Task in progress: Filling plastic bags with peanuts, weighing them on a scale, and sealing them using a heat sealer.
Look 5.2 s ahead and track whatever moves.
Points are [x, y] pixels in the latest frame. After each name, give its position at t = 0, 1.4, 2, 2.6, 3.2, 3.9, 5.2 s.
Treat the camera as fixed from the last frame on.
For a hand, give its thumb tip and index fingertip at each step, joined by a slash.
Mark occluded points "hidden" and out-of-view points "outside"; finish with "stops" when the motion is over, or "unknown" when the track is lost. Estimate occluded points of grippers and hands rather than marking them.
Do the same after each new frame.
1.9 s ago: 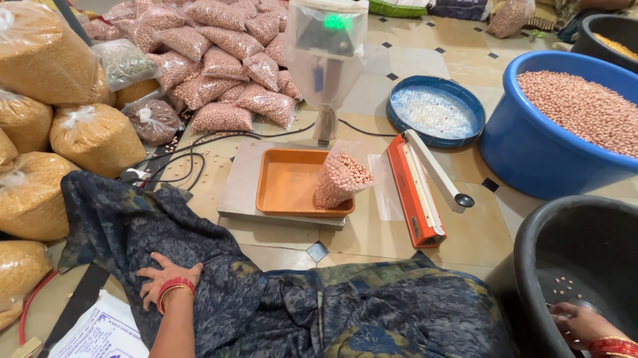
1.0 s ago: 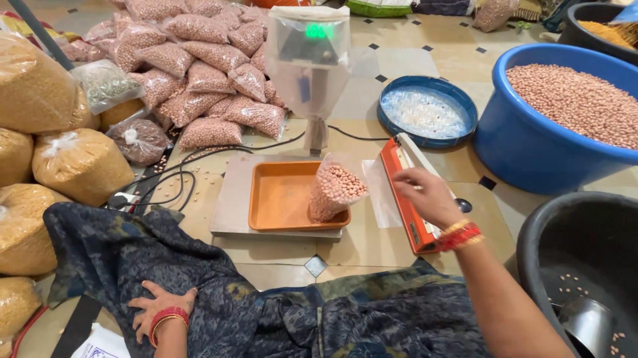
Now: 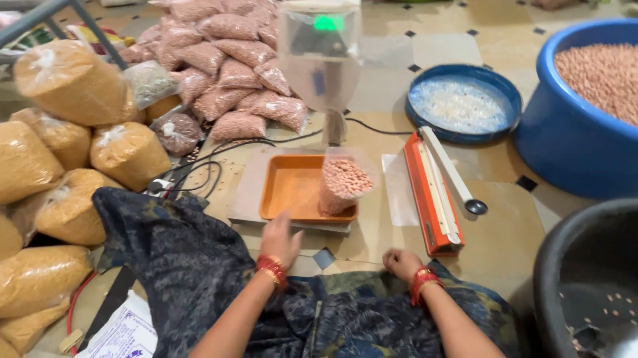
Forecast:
clear bag full of peanuts: [343, 185] [367, 158] [424, 255] [392, 248] [386, 245] [385, 252] [406, 224]
left hand: [298, 234]/[286, 210] [369, 152]/[352, 157] [424, 243]/[406, 247] [369, 238]/[368, 224] [352, 228]/[352, 232] [354, 231]/[359, 235] [391, 265]/[395, 255]
right hand: [386, 260]/[384, 261] [393, 229]/[388, 232] [448, 223]/[438, 226] [419, 227]/[415, 230] [421, 225]/[418, 233] [398, 235]/[409, 225] [446, 218]/[439, 223]

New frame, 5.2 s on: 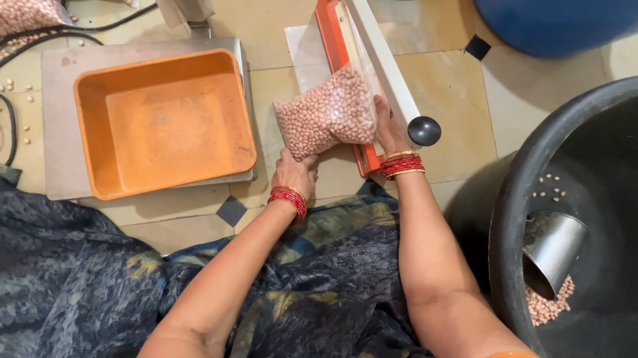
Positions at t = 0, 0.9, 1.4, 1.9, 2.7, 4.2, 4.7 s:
clear bag full of peanuts: [327, 116] [309, 113] [309, 113] [309, 113] [309, 113] [289, 322] [291, 308]
orange heat sealer with white lever: [361, 70] [344, 71] [342, 75] [339, 74] [353, 73] stops
left hand: [315, 173]/[318, 158] [302, 232]/[295, 190] [293, 214]/[289, 191] [274, 219]/[274, 211] [253, 219]/[256, 211] [265, 304]/[269, 280] [279, 314]/[281, 274]
right hand: [378, 96]/[370, 99] [379, 96]/[387, 89] [382, 94]/[389, 101] [383, 88]/[388, 97] [378, 130]/[366, 142] [314, 340]/[287, 282] [307, 299]/[291, 280]

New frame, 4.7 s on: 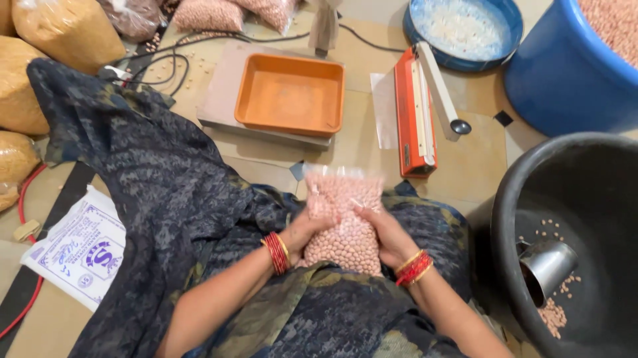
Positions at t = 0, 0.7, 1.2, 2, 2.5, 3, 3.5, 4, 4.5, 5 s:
clear plastic bag with small print: [384, 110] [384, 110] [384, 110] [376, 113] [370, 153] [360, 178] [372, 198] [379, 196] [368, 204] [390, 213]
left hand: [335, 218]/[338, 202] outside [282, 173]/[285, 169] [301, 180]/[304, 179] [351, 179]/[353, 167] [367, 212]/[356, 206] [364, 214]/[349, 207] [360, 213]/[353, 209] [330, 206]/[353, 194] [346, 213]/[375, 191]
right hand: [359, 210]/[347, 204] outside [371, 172]/[367, 174] [369, 142]/[368, 141] [371, 169]/[368, 167] [383, 200]/[390, 160] [384, 217]/[388, 197] [400, 211]/[392, 203] [400, 221]/[397, 201] [409, 245]/[400, 228]

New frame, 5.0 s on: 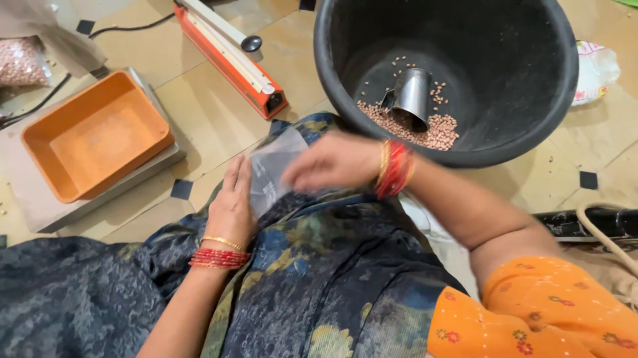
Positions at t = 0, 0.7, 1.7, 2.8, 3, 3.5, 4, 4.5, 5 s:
clear plastic bag with small print: [273, 169] hidden [317, 72] [321, 69] [323, 68] [323, 68] [247, 102] [191, 150] [196, 132]
steel mug: [411, 98] [438, 96] [457, 153] [514, 79] [502, 110] [401, 140] [426, 84] [429, 31] [333, 94]
large black plastic tub: [446, 70] [492, 102] [518, 100] [505, 100] [508, 94] [511, 80] [388, 70] stops
left hand: [244, 200]/[248, 161] [373, 112]/[343, 84] [394, 150]/[378, 100] [389, 140]/[378, 94] [391, 141]/[378, 94] [394, 143]/[374, 95] [313, 99]/[298, 95] [214, 140]/[209, 126] [245, 154]/[244, 123]
right hand: [304, 182]/[289, 175] [426, 119]/[440, 96] [454, 128]/[449, 122] [468, 128]/[473, 121] [451, 136]/[458, 124] [411, 117]/[411, 121] [466, 77]/[468, 87] [486, 19]/[490, 35] [387, 65]/[387, 60]

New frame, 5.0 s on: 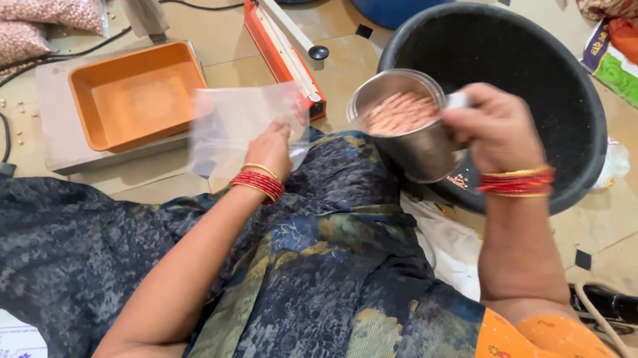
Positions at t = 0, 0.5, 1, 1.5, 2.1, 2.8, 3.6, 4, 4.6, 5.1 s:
clear plastic bag with small print: [244, 124] [285, 117] [225, 100] [193, 75] [183, 82] stops
steel mug: [407, 124] [345, 100] [455, 99] [521, 149] [464, 152] [451, 259] [424, 212] [428, 211] [429, 205] [427, 202]
large black plastic tub: [498, 104] [498, 104] [498, 104] [498, 104] [513, 132] [567, 95] outside outside outside outside
left hand: [281, 158]/[289, 129] [299, 156]/[277, 107] [195, 69]/[170, 16] [190, 90]/[166, 40] [407, 115]/[378, 102] [426, 83]/[429, 41] [394, 102]/[391, 67] [389, 104]/[385, 60] [399, 103]/[395, 68] [397, 106]/[391, 74]
right hand: [453, 114]/[453, 109] [294, 157]/[304, 152] [490, 85]/[490, 87] [542, 147]/[545, 155] [472, 146]/[477, 150] [470, 239]/[478, 252] [453, 194]/[454, 200] [457, 193]/[454, 195] [461, 186]/[459, 190] [457, 184]/[456, 189]

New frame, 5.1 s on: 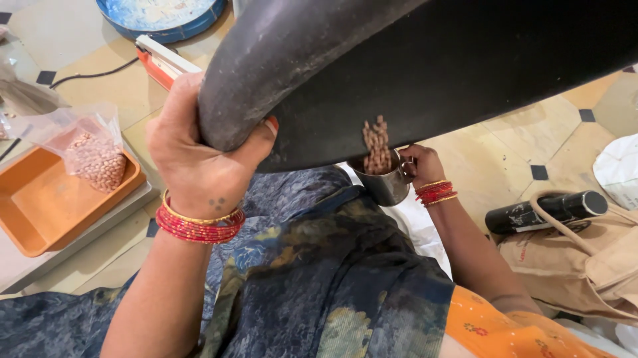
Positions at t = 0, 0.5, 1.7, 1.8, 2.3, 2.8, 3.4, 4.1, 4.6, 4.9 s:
steel mug: [384, 177] [373, 185] [394, 168] stops
large black plastic tub: [399, 70] [350, 75] [495, 31] [497, 29] [582, 47] [559, 8] [504, 0] stops
blue tub of peanuts: outside outside outside outside outside outside outside outside [338, 16] [360, 34]
left hand: [262, 118]/[236, 92] [261, 90]/[231, 53] [350, 120]/[355, 71] [320, 122]/[318, 79] [211, 170]/[203, 152] [185, 200]/[178, 185] [129, 261]/[119, 248] [83, 269]/[73, 258] [69, 325]/[52, 325] [91, 343]/[58, 350]
right hand: [406, 150]/[406, 155] [402, 175]/[400, 179] [554, 36]/[561, 41] [574, 34]/[579, 33] outside [520, 53]/[523, 32] outside outside [378, 93]/[371, 78] [426, 134]/[432, 104]

